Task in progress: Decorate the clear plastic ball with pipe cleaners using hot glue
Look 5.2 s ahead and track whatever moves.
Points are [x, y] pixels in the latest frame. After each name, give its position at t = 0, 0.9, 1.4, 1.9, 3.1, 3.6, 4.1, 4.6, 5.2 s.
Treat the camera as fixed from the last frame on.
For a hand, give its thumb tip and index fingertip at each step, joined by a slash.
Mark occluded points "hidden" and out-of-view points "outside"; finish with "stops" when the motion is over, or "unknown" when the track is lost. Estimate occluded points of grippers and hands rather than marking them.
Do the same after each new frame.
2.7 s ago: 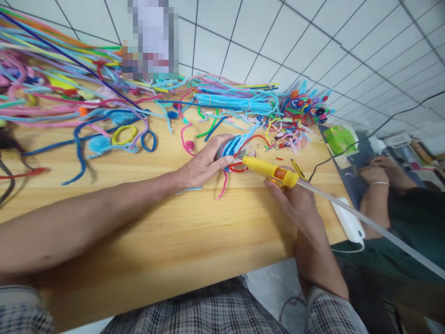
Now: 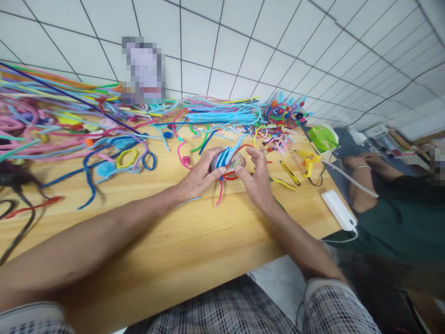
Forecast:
right hand: [236, 166]/[246, 149] [229, 167]/[241, 150] [229, 166]/[242, 151] [229, 168]/[242, 151] [248, 161]/[254, 155] [236, 176]/[231, 171] [234, 177]/[227, 171] [237, 172]/[234, 167] [233, 176]/[227, 171]

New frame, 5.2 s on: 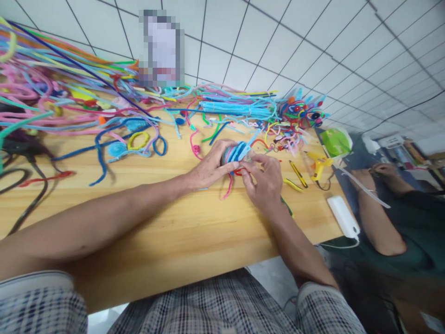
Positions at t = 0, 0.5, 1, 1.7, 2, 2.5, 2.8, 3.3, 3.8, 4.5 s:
right hand: [244, 170]/[238, 164] [241, 174]/[238, 162] [248, 167]/[244, 163] [260, 162]/[261, 164] [265, 160]/[265, 164] [284, 155]/[276, 167] [279, 155]/[276, 166] [279, 155]/[275, 167] [279, 158]/[276, 165] [281, 163]/[282, 164]

